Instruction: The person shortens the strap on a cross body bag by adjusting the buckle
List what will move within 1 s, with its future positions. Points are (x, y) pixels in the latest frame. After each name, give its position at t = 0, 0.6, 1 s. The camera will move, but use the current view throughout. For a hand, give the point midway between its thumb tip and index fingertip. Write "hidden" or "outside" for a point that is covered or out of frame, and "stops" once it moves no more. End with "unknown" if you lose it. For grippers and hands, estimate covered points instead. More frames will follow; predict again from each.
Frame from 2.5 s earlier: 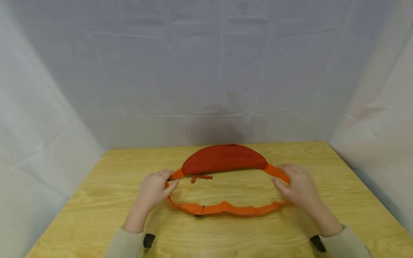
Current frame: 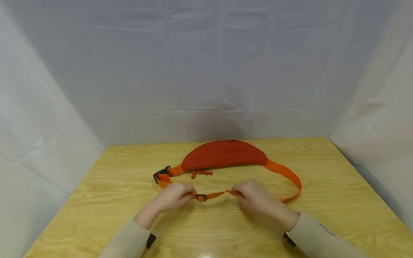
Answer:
left hand: (191, 194) (193, 173) (197, 168)
right hand: (227, 192) (231, 178) (230, 171)

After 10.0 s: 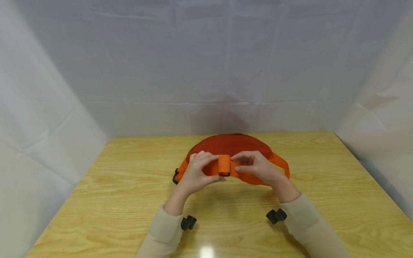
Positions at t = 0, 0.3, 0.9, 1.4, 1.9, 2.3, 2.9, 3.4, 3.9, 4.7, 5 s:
left hand: (219, 168) (220, 169) (217, 167) (218, 168) (217, 166) (215, 166) (214, 166) (211, 164) (206, 164) stops

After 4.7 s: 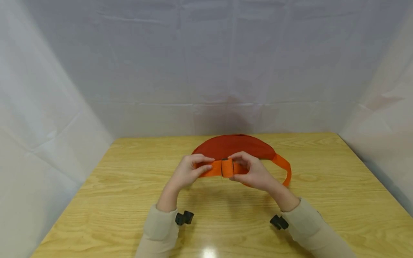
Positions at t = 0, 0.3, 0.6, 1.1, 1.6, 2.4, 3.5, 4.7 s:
left hand: (208, 163) (208, 164) (208, 164) (208, 163) (206, 161) (198, 157) (190, 152) (184, 155)

